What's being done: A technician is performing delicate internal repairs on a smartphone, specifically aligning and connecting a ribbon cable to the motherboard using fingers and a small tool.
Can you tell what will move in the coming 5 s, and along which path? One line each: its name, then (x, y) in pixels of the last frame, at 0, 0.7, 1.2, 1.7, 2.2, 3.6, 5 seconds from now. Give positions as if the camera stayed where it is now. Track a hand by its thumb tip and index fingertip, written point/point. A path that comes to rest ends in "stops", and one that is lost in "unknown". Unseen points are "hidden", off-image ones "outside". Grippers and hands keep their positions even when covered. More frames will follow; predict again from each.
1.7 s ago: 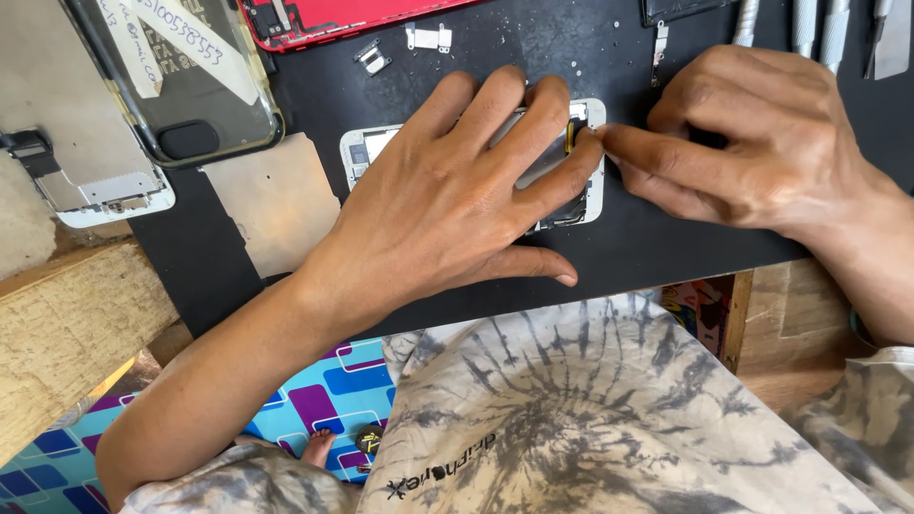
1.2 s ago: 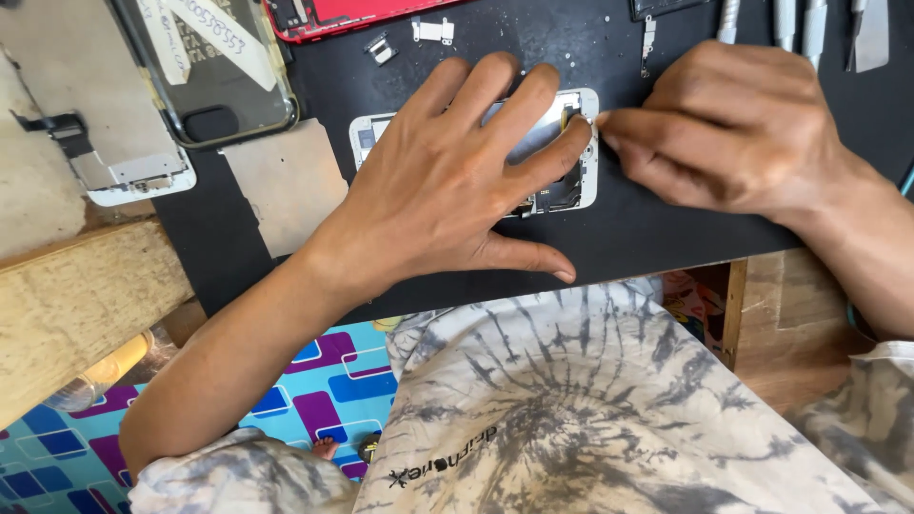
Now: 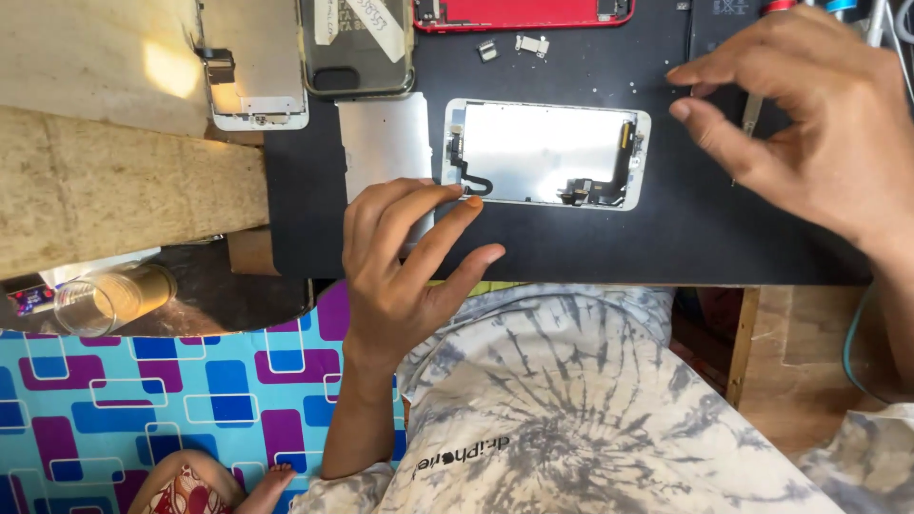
left hand: (503, 242)/(477, 205) (551, 230)/(532, 200) (570, 204)/(556, 173) (600, 222)/(570, 157) (640, 211)/(599, 118) (617, 231)/(604, 109) (608, 257)/(604, 108)
right hand: (673, 97)/(683, 80) (686, 64)/(690, 44) (641, 131)/(633, 99) (627, 133)/(623, 111) (642, 136)/(630, 116) (639, 142)/(639, 121) (635, 154)/(624, 119)

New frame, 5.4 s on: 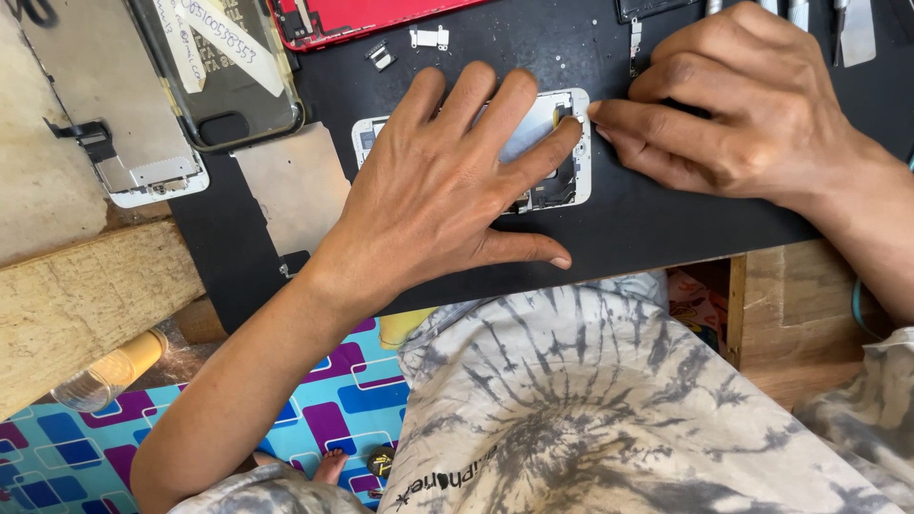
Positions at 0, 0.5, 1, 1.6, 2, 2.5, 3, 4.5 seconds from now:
small narrow metal bracket: (634, 39) (634, 39) (634, 39) (625, 91) (584, 130) (585, 127) (587, 129) (587, 136)
left hand: (581, 263)/(565, 112) (573, 269)/(560, 114) (574, 270)/(562, 117) (557, 264)/(563, 115) (555, 262)/(577, 105) (556, 256)/(581, 105) (558, 258)/(577, 112) (568, 279)/(573, 124)
right hand: (605, 139)/(602, 108) (629, 88)/(622, 73) (642, 69)/(648, 15) (622, 79)/(644, 74) (590, 143)/(593, 113) (588, 141)/(593, 111) (592, 151)/(606, 113) (594, 154)/(593, 111)

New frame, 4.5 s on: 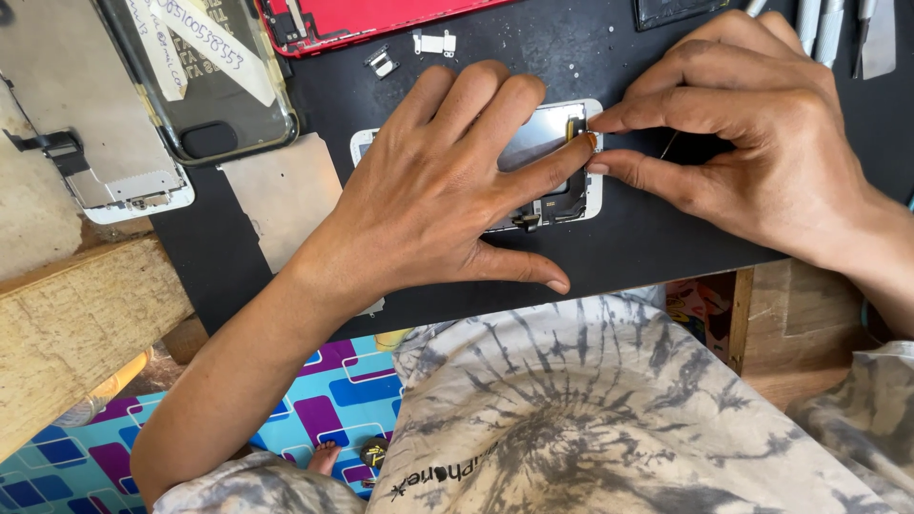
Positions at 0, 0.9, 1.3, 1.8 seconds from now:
right hand: (602, 163)/(602, 118) (609, 181)/(605, 119) (594, 173)/(603, 124) (610, 183)/(605, 121)

